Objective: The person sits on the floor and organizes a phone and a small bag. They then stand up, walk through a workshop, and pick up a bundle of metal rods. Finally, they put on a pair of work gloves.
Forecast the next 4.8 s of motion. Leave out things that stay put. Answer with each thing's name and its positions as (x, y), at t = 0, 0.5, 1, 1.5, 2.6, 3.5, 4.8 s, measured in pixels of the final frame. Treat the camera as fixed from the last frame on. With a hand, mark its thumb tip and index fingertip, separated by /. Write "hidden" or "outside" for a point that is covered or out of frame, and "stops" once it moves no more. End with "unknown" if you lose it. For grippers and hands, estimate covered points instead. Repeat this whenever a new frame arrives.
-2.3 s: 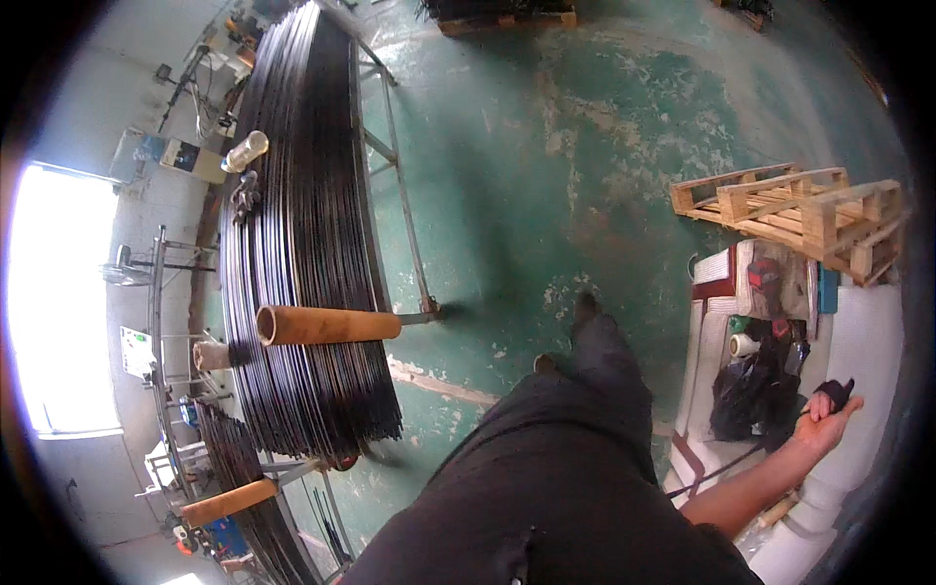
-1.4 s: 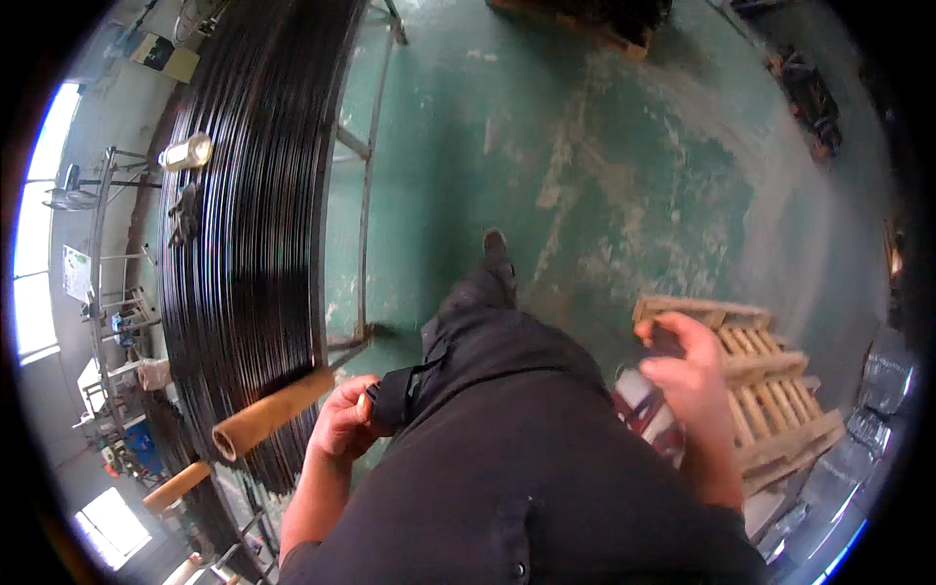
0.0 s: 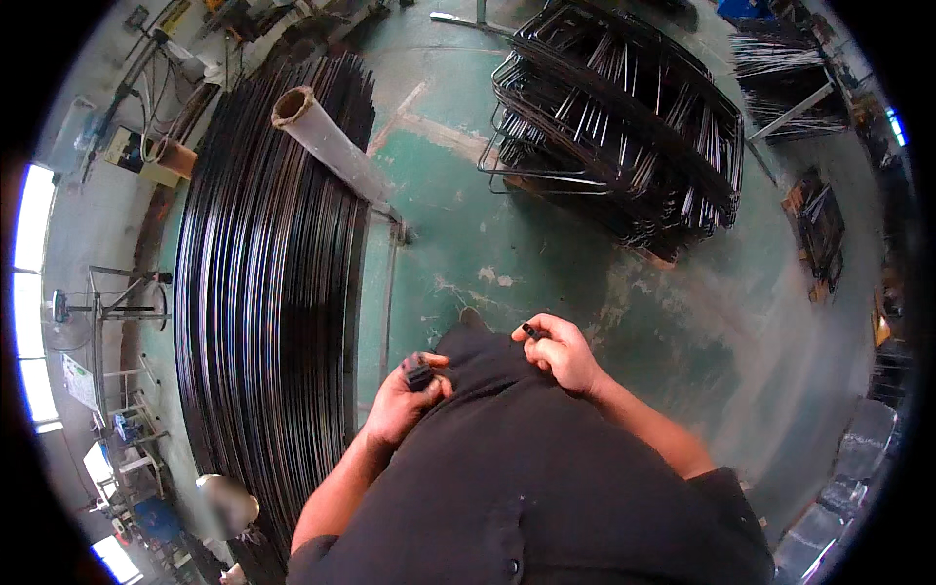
left hand: (442, 376)/(445, 360) (457, 246)/(462, 251) (439, 142)/(444, 151) (400, 118)/(420, 129) (428, 135)/(432, 144) (458, 166)/(451, 168) (480, 170)/(469, 164)
right hand: (536, 346)/(520, 338) (447, 212)/(445, 216) (433, 142)/(440, 147) (439, 110)/(434, 132) (449, 105)/(457, 119) (536, 214)/(552, 231) (517, 201)/(515, 202)

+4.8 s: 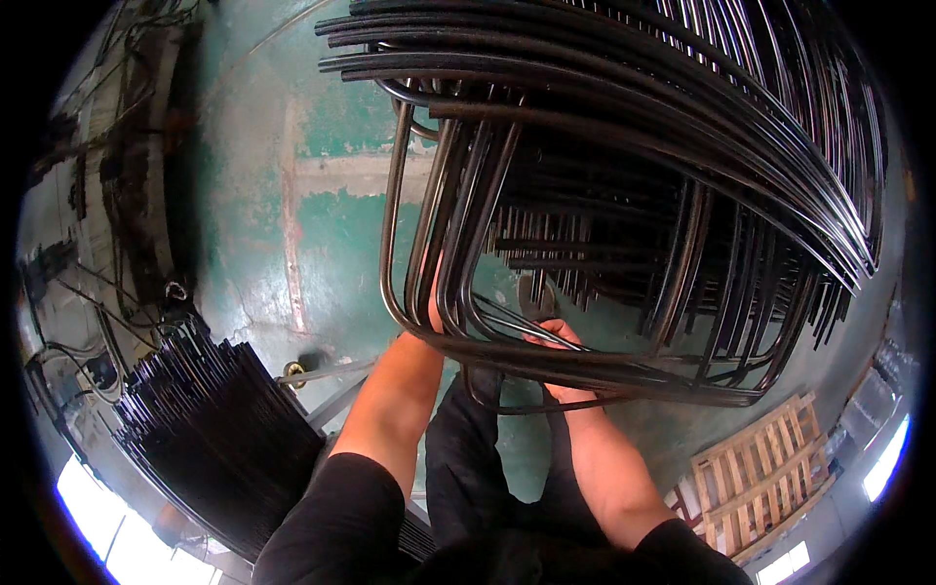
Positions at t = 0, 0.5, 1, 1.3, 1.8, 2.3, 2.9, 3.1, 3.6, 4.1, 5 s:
bunch of bent black metal tubes: (505, 317) (498, 309) (388, 205) (336, 200) (365, 173) (406, 165) (408, 167) (421, 185) (424, 198) hidden hidden
left hand: (463, 255)/(441, 242) (457, 236)/(452, 228) (410, 246)/(396, 244) (369, 288)/(354, 284) (389, 236)/(377, 248) (425, 230)/(414, 250) (452, 249)/(411, 250) (464, 260)/(409, 246) (467, 237)/(438, 210) (395, 306)/(391, 306) (261, 218)/(268, 206)
right hand: (550, 333)/(545, 328) (522, 326)/(525, 314) (483, 346)/(476, 326) (513, 459)/(519, 441) (505, 362)/(535, 300) (636, 217)/(703, 118) (647, 143)/(638, 47) (635, 137)/(626, 76) (609, 195)/(600, 128) (597, 230)/(621, 113) (566, 298)/(590, 244)

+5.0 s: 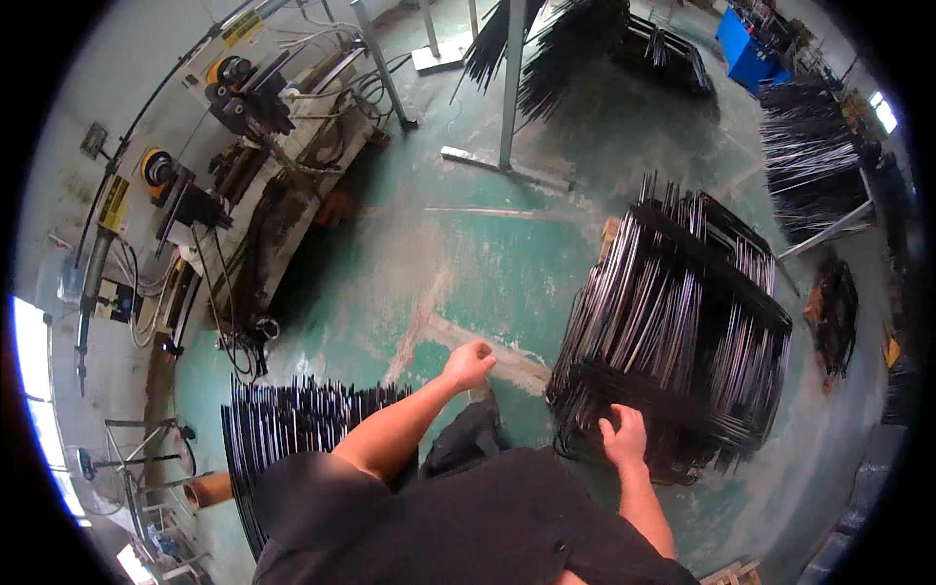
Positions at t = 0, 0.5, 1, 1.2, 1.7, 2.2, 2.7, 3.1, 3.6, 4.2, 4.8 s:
left hand: (492, 359)/(485, 353) (442, 369)/(438, 367) (401, 312)/(399, 317) (388, 282)/(385, 286) (325, 287)/(327, 293) (254, 296)/(257, 304) (236, 360)/(242, 366) (217, 421)/(222, 426) (211, 447)/(217, 450) (148, 427)/(149, 427) (137, 409)/(138, 409)
right hand: (604, 423)/(615, 408) (588, 351)/(594, 341) (547, 257)/(546, 249) (475, 177)/(473, 172) (350, 206)/(348, 203) (346, 209)/(350, 206) (278, 268)/(282, 268) (248, 324)/(254, 319) (211, 369)/(214, 363) (159, 381)/(161, 377) (116, 349)/(116, 348)

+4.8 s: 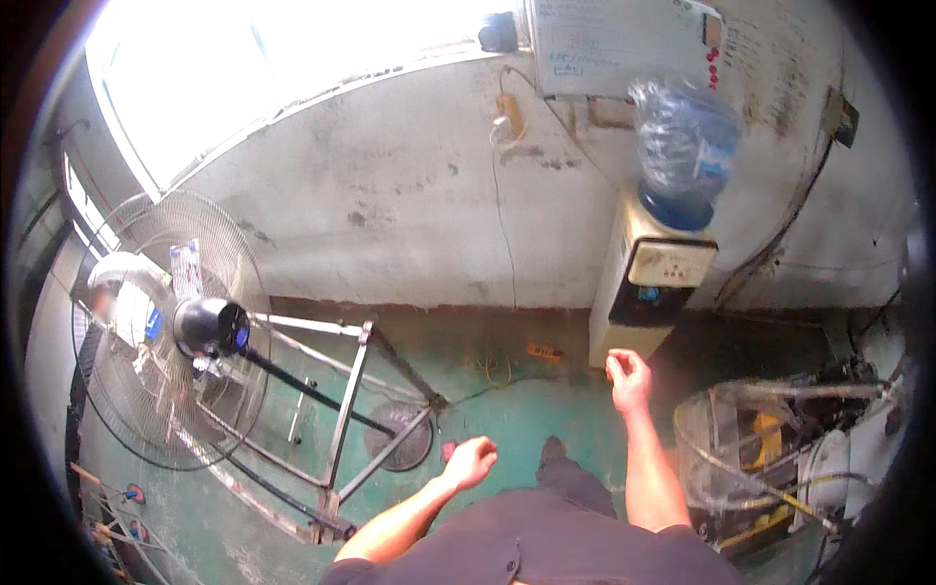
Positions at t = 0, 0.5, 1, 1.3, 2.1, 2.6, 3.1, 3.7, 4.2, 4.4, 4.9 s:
left hand: (495, 454)/(491, 447) (485, 393)/(483, 393) (463, 353)/(461, 355) (470, 349)/(469, 352) (480, 334)/(479, 337) (482, 337)/(482, 340) (480, 339)/(480, 341) (480, 330)/(479, 333) (492, 337)/(490, 340) (504, 313)/(503, 315) (547, 326)/(545, 328)
right hand: (610, 358)/(610, 354) (524, 82)/(527, 74) (501, 9)/(507, 0) (500, 9)/(499, 3) (496, 9)/outside outside outside outside (595, 301)/(598, 304) (631, 353)/(634, 356) (651, 351)/(652, 353)

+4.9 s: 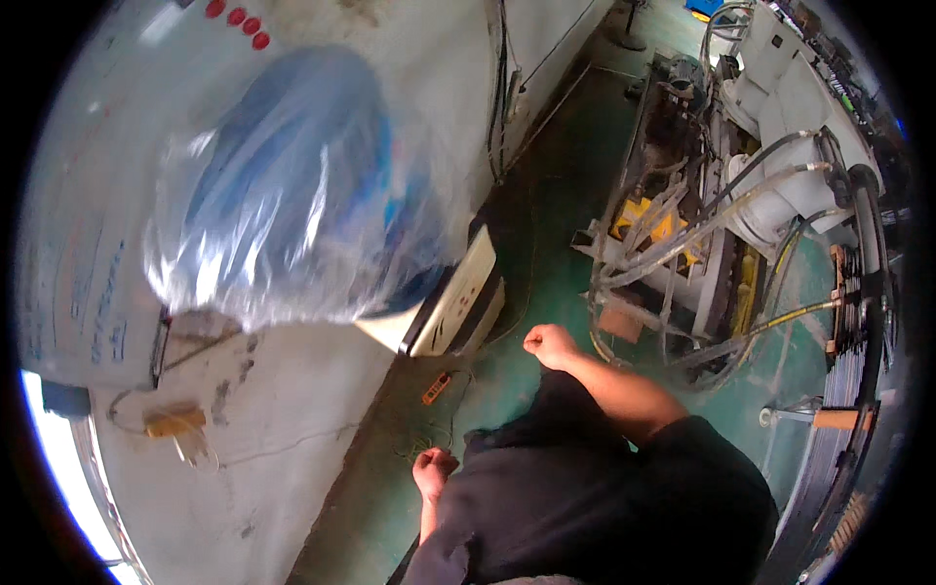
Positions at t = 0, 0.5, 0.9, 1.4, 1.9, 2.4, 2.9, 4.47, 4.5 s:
left hand: (438, 448)/(439, 450) (424, 419)/(423, 421) (438, 445)/(437, 447) (502, 382)/(500, 393) (497, 381)/(496, 393) (495, 380)/(492, 392) (474, 385)/(468, 393) (371, 368)/(377, 374) (371, 364)/(376, 369)
right hand: (525, 342)/(527, 340) (552, 211)/(554, 211) (541, 143)/(545, 142) (515, 100)/(528, 107) (516, 102)/(528, 104) (517, 103)/(528, 105) (516, 158)/(530, 163) (460, 342)/(474, 304) (459, 346)/(473, 308)

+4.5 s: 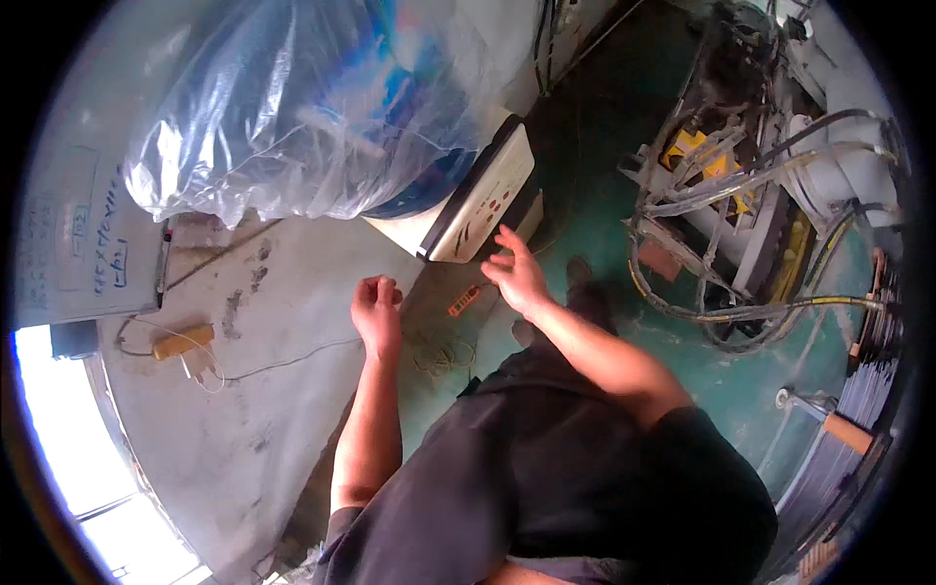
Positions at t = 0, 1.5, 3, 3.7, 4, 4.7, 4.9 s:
left hand: (385, 280)/(391, 286) (421, 238)/(418, 235) (425, 239)/(422, 236) (433, 288)/(429, 294) (488, 385)/(483, 386) (531, 466)/(531, 465) (552, 488)/(554, 489)
right hand: (483, 266)/(502, 225) (491, 238)/(505, 194) (491, 238)/(504, 192) (581, 293)/(587, 283) (574, 299)/(574, 290) (476, 351)/(469, 347) (473, 409)/(467, 401)

